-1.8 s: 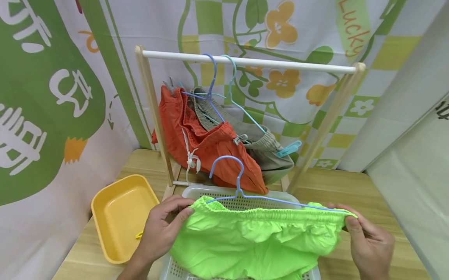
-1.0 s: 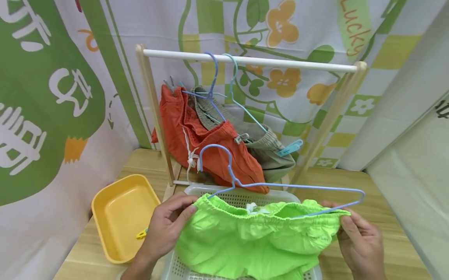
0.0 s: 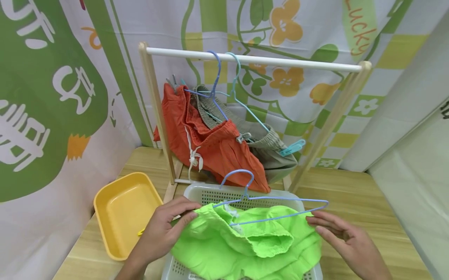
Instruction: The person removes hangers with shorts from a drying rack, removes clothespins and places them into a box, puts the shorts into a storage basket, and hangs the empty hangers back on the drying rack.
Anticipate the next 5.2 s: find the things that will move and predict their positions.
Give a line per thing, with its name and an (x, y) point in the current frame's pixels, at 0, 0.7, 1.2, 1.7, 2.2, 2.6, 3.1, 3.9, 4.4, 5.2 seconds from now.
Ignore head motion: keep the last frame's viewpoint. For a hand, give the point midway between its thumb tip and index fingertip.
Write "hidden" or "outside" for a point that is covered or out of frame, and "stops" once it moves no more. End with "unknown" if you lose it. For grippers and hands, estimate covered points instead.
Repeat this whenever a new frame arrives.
blue wire hanger: (250, 210) (257, 226) (261, 227) (273, 225) (303, 225) (322, 221) (359, 200) (372, 157) (345, 139) (325, 123)
left hand: (204, 211) (212, 217) (214, 216) (211, 220) (207, 227) (211, 237) (207, 233) (193, 215) (194, 216) (188, 212)
right hand: (316, 220) (316, 226) (317, 230) (335, 224) (372, 226) (388, 228) (401, 222) (396, 210) (382, 193) (368, 169)

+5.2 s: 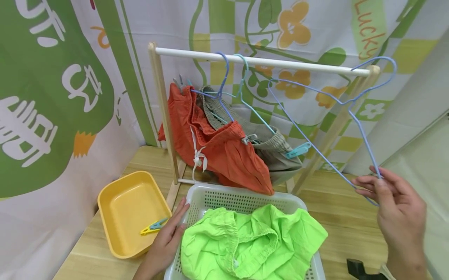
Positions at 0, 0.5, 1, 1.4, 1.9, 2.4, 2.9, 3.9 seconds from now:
blue wire hanger: (331, 126) (317, 129) (317, 131) stops
gray-khaki shorts: (266, 145) (266, 145) (266, 145) (266, 145) (266, 145) (266, 145) (265, 145) (280, 149)
turquoise wire hanger: (241, 110) (241, 110) (241, 110) (241, 110) (241, 110) (241, 110) (241, 111) (251, 109)
turquoise clothespin: (299, 151) (299, 151) (299, 151) (299, 151) (299, 151) (299, 151) (296, 152) (319, 144)
right hand: (374, 173) (361, 168) (359, 171) (373, 171) (341, 170) (302, 162) (295, 167) (312, 156)

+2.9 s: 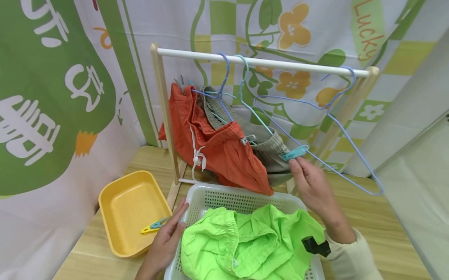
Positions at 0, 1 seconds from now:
gray-khaki shorts: (265, 145) (280, 149)
turquoise wire hanger: (241, 111) (252, 110)
turquoise clothespin: (296, 152) (319, 145)
right hand: (294, 167) (311, 156)

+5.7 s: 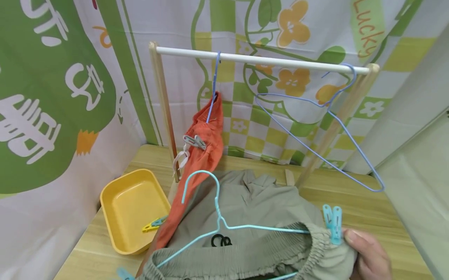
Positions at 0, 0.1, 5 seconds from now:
turquoise clothespin: (126, 275) (123, 274) (150, 234)
left hand: (215, 138) (211, 140) (156, 218)

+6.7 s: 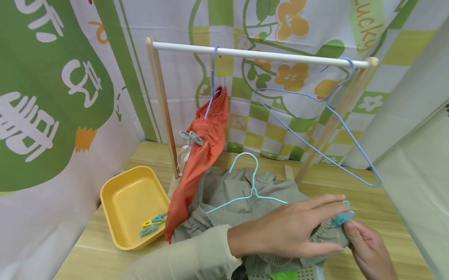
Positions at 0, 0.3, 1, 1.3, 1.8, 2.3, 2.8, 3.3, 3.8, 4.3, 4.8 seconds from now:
gray-khaki shorts: (249, 213) (250, 214) (249, 214) (250, 215) (250, 215) (249, 216) (238, 212) (255, 227) stops
turquoise wire hanger: (255, 210) (254, 211) (254, 211) (254, 213) (254, 212) (255, 212) (251, 200) (254, 216) (256, 216) (258, 222) (258, 222)
turquoise clothespin: (343, 215) (343, 216) (343, 219) (344, 221) (341, 224) (340, 223) (307, 223) (206, 204) (128, 190) (140, 208) (145, 217)
left hand: (346, 226) (352, 219) (353, 220) (352, 222) (347, 227) (346, 225) (316, 222) (218, 202) (139, 189) (150, 205) (155, 211)
right hand: (342, 226) (345, 228) (342, 227) (343, 229) (341, 222) (340, 221) (330, 218) (329, 219) (332, 221) (338, 222) (338, 222)

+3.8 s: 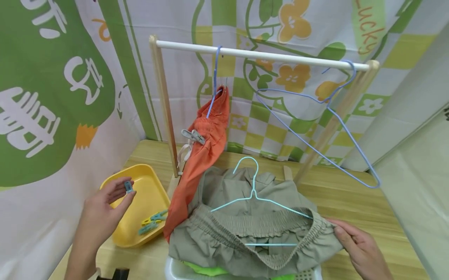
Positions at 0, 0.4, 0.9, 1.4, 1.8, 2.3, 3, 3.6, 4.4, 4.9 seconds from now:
gray-khaki shorts: (253, 226) (254, 225) (254, 225) (254, 226) (259, 230) (259, 231) (260, 226) (259, 225) (260, 224) (263, 219)
turquoise wire hanger: (255, 216) (258, 222) (257, 222) (257, 223) (258, 232) (258, 232) (262, 221) (264, 220) (266, 218) (269, 218)
turquoise clothespin: (129, 187) (140, 206) (146, 215) stops
left hand: (139, 187) (149, 203) (154, 210) (180, 236) (205, 234) (205, 239) (211, 222) (213, 217) (211, 215) (210, 214)
right hand: (331, 222) (336, 223) (337, 223) (338, 221) (340, 224) (341, 224) (341, 225) (335, 226) (344, 226) unknown

